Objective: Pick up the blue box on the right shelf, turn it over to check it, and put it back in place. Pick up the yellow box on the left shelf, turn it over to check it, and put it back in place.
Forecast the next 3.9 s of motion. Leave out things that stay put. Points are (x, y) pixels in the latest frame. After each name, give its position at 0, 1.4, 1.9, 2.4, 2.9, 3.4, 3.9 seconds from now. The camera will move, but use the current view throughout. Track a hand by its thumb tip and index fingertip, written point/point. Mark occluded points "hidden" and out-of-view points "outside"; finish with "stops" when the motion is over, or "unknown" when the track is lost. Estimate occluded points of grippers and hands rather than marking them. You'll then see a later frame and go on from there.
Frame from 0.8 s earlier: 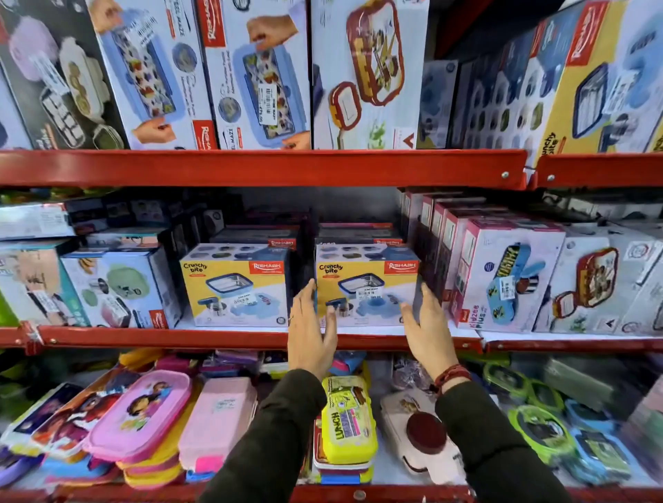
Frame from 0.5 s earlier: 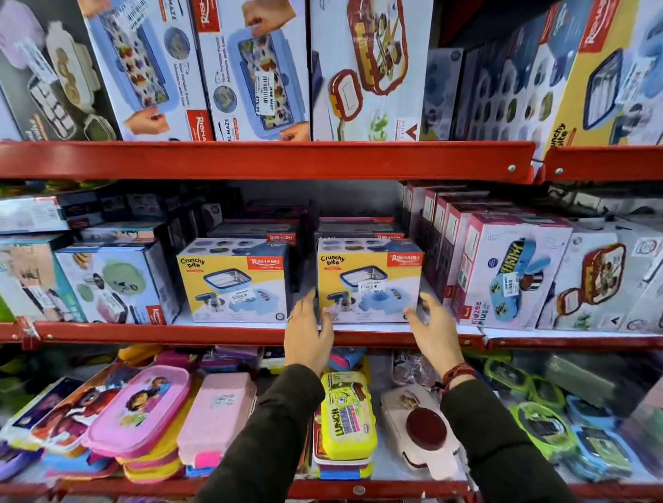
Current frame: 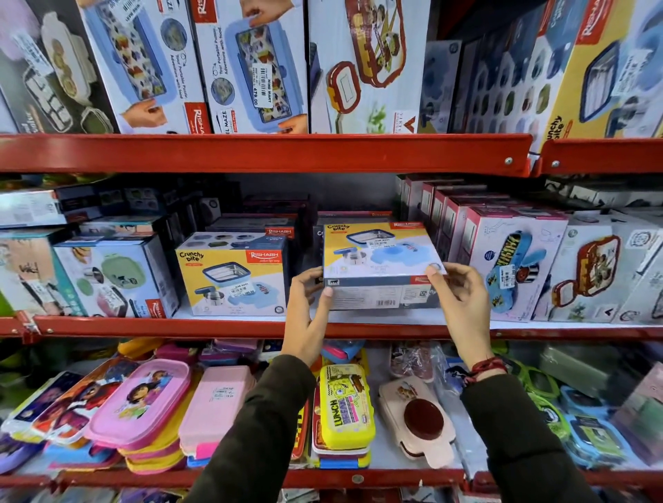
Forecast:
yellow and dark blue Crunchy Bite box: (379, 265) (361, 272) stops
yellow and dark blue Crunchy Bite box: (233, 275) (233, 275) (233, 275) (233, 275) (226, 268) stops
left hand: (330, 290)/(323, 275) (314, 282)/(308, 257) (266, 291)/(269, 276) (194, 291)/(173, 283) (175, 306)/(165, 266) (153, 281)/(154, 248) (165, 263)/(165, 242)
right hand: (430, 273)/(441, 267) (402, 296)/(414, 262) (354, 312)/(342, 294) (275, 302)/(284, 283) (265, 308)/(279, 274) (271, 277)/(279, 261) (270, 276)/(282, 254)

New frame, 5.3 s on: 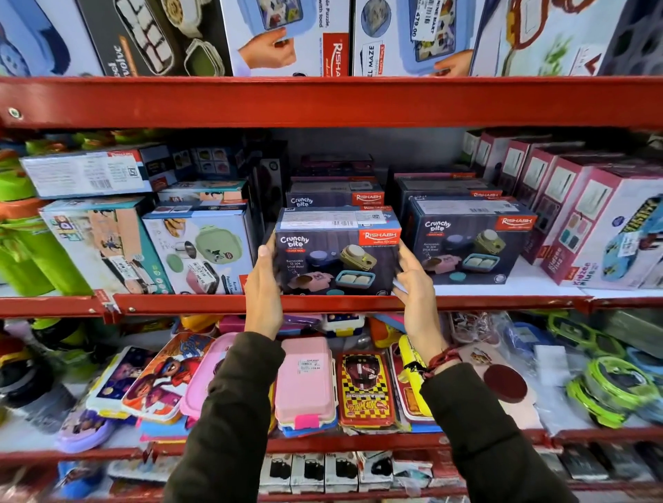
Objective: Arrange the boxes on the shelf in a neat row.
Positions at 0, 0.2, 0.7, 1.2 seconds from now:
left hand: (263, 248)/(275, 232) (272, 246)/(277, 228) (379, 271)/(382, 249) (455, 235)/(421, 228)
right hand: (400, 276)/(395, 240) (400, 272)/(394, 240) (484, 275)/(473, 250) (550, 242)/(542, 232)

